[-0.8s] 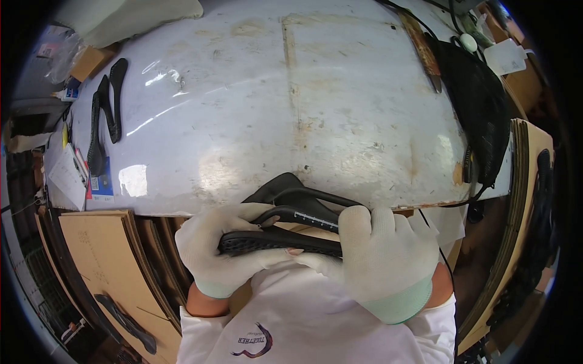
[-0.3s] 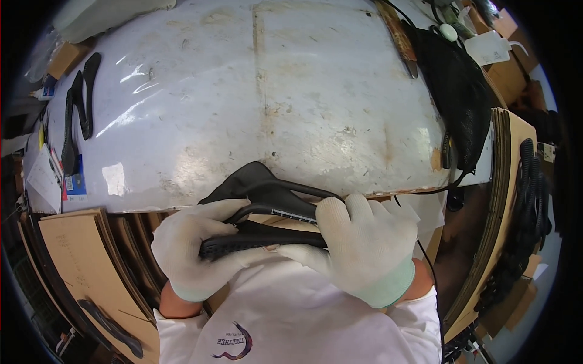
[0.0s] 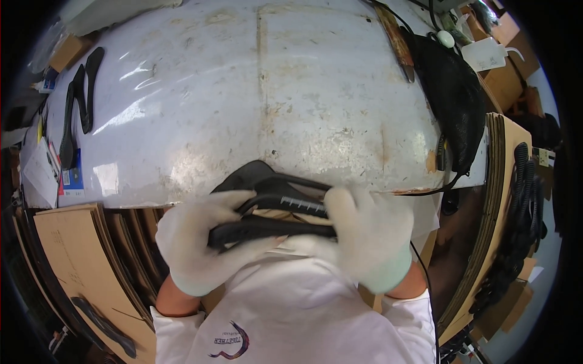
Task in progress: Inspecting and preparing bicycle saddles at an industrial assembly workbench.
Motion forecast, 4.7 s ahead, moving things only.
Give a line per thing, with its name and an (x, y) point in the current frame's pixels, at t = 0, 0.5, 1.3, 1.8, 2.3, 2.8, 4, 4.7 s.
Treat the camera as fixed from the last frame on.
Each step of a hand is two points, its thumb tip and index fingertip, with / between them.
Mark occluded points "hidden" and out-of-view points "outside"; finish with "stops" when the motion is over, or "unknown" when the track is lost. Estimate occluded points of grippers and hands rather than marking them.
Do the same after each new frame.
black honeycomb bicycle saddle with rails: (269, 207) (280, 177) (243, 166) (239, 161) (256, 198) (286, 265) (272, 271) (288, 212)
left hand: (275, 248)/(243, 214) (287, 269)/(269, 163) (263, 252)/(217, 152) (273, 248)/(223, 156) (251, 258)/(253, 193) (256, 292)/(269, 270) (257, 293)/(263, 265) (298, 263)/(297, 221)
right hand: (290, 233)/(340, 209) (317, 218)/(286, 204) (297, 232)/(272, 196) (297, 251)/(264, 198) (334, 228)/(359, 149) (311, 294)/(305, 256) (291, 308)/(281, 258) (303, 256)/(318, 209)

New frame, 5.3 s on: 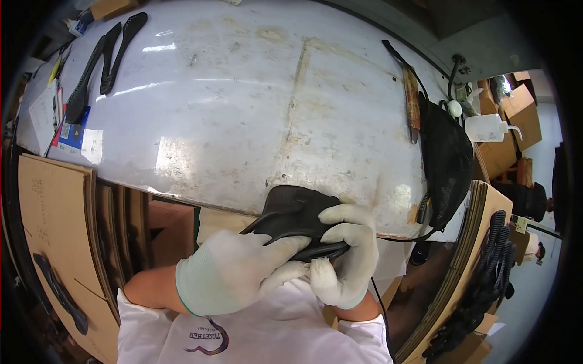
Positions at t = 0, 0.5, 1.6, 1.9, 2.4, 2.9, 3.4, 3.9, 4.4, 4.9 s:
black honeycomb bicycle saddle with rails: (293, 226) (293, 225) (294, 224) (294, 226) (296, 222) (287, 254) (297, 282) (288, 270) (291, 268) (294, 269)
left hand: (299, 275)/(302, 240) (291, 269)/(293, 240) (284, 268)/(288, 238) (285, 276)/(289, 244) (293, 269)/(296, 237) (257, 268)/(278, 245) (285, 280)/(276, 261) (277, 261)/(279, 229) (281, 269)/(279, 228) (291, 277)/(295, 236)
right hand: (308, 260)/(326, 236) (315, 261)/(322, 237) (295, 269)/(318, 242) (296, 273)/(315, 235) (290, 262)/(317, 222) (335, 268)/(320, 241) (302, 287)/(307, 270) (314, 240)/(311, 234) (304, 264)/(312, 230) (304, 266)/(316, 239)

